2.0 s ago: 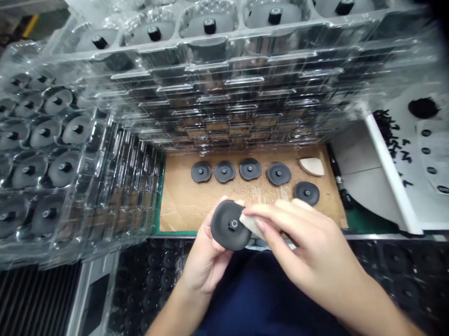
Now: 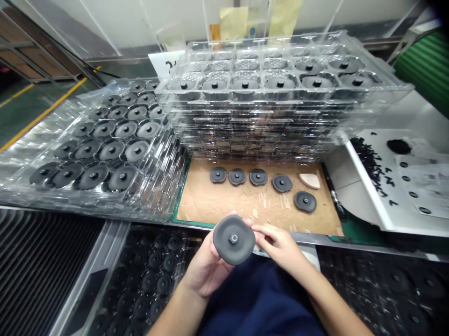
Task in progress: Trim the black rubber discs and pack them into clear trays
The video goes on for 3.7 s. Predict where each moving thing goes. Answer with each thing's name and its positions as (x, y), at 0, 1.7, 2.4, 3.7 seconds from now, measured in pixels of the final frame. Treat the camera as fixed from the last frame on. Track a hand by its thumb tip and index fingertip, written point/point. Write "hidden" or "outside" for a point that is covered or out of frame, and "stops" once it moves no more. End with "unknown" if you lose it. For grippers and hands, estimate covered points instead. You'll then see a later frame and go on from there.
black rubber disc: (234, 240) hidden (232, 212) (275, 291)
right hand: (252, 235)/(245, 232) (254, 189)/(239, 188) (254, 206)/(247, 204) (291, 303)/(300, 296)

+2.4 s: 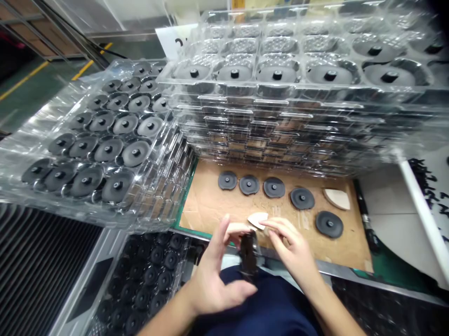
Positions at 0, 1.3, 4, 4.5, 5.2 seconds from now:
black rubber disc: (248, 257) outside hidden hidden hidden
black rubber disc: hidden hidden outside outside (271, 228)
left hand: (246, 282)/(226, 219) outside/(280, 257) unknown
right hand: (270, 230)/(260, 224) outside (445, 284)/(446, 255) outside (266, 247)/(259, 200)

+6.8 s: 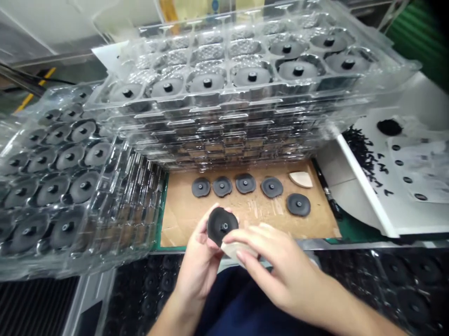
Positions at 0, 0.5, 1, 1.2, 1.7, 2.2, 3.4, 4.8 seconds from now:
black rubber disc: (223, 227) (257, 236) (254, 239) (238, 232) (221, 219) (217, 225) (229, 221) (239, 220)
cream wedge-shaped sponge: (239, 251) (276, 217) (251, 198) (251, 213) (249, 222) (243, 203) (230, 234) (261, 218)
left hand: (230, 232)/(225, 207) (256, 240)/(252, 207) (242, 239)/(258, 216) (224, 230)/(236, 204) (205, 218)/(212, 199) (201, 227)/(210, 206) (239, 230)/(232, 205) (225, 222)/(236, 199)
right hand: (232, 241)/(215, 236) (284, 228)/(263, 223) (265, 211)/(246, 206) (253, 210)/(243, 205) (249, 229)/(247, 219) (241, 201)/(240, 197) (243, 233)/(225, 229) (259, 218)/(249, 216)

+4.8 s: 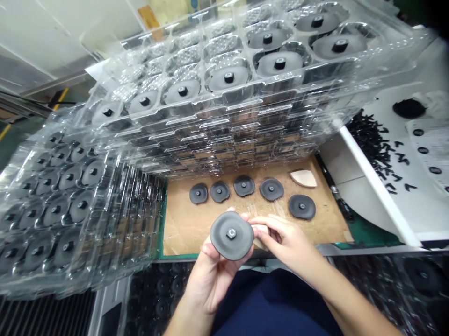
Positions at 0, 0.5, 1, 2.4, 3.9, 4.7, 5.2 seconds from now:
black rubber disc: (232, 235) (232, 237) (232, 237) (227, 247) (212, 253) (214, 269) (219, 288)
cream wedge-shaped sponge: (258, 229) (257, 230) (257, 231) (243, 241) (275, 256) (222, 291) (228, 236)
left hand: (210, 243)/(228, 212) (211, 244)/(224, 206) (211, 241)/(227, 207) (226, 257)/(230, 221) (204, 281)/(207, 224) (212, 281)/(222, 239) (200, 297)/(237, 252)
right hand: (255, 230)/(246, 226) (251, 233)/(240, 228) (251, 233)/(242, 230) (243, 237)/(226, 227) (274, 250)/(265, 237) (228, 288)/(208, 284) (242, 236)/(222, 235)

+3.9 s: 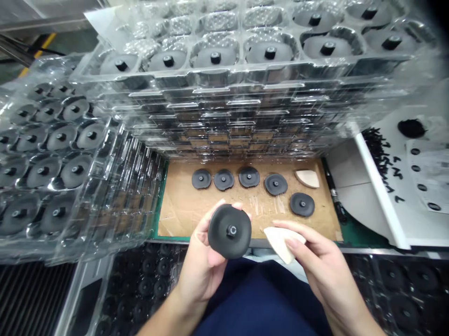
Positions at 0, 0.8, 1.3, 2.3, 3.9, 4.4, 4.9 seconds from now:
black rubber disc: (230, 231) (228, 248) (237, 266) (246, 264) (231, 243) (232, 245) (230, 259)
cream wedge-shaped sponge: (283, 243) (239, 269) (246, 218) (220, 237) (230, 208) (276, 216) (203, 237)
left hand: (225, 257)/(222, 203) (230, 259)/(234, 221) (221, 272)/(251, 235) (242, 247)/(250, 218) (215, 255)/(236, 217) (230, 255)/(240, 218) (222, 263)/(237, 218)
right hand: (284, 237)/(274, 225) (245, 266)/(224, 261) (262, 219)/(239, 216) (259, 249)/(227, 245) (249, 212)/(228, 214) (276, 220)/(266, 210) (236, 234)/(210, 233)

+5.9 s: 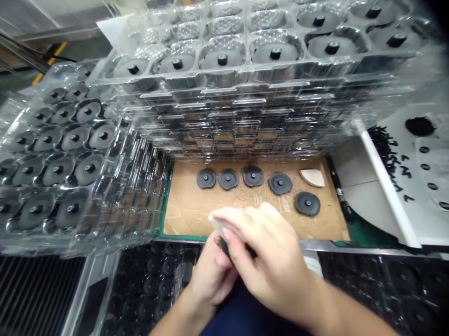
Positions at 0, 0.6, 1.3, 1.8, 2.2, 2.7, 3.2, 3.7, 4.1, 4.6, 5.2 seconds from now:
black rubber disc: (227, 244) (229, 245) (233, 265) (234, 240) (234, 233) (226, 223) (224, 235) (241, 250) (232, 251) (229, 234) (230, 236)
cream wedge-shaped sponge: (222, 227) (235, 203) (213, 243) (254, 275) (235, 225) (270, 239) (234, 259) (254, 232) (264, 209) (260, 221) (239, 257)
left hand: (233, 247)/(240, 214) (216, 257)/(234, 218) (217, 259)/(240, 223) (222, 257)/(234, 216) (228, 251)/(232, 214) (223, 229)/(224, 202) (230, 242)/(228, 216) (236, 254)/(244, 221) (218, 261)/(237, 225) (213, 241)/(232, 214) (239, 241)/(235, 215)
right hand: (234, 244)/(215, 233) (251, 213)/(232, 211) (251, 247)/(225, 245) (262, 262)/(243, 260) (260, 242)/(240, 231) (272, 231)/(263, 227) (229, 248)/(211, 242) (269, 240)/(246, 234) (267, 212)/(254, 203) (260, 230)/(254, 218) (230, 252)/(213, 252)

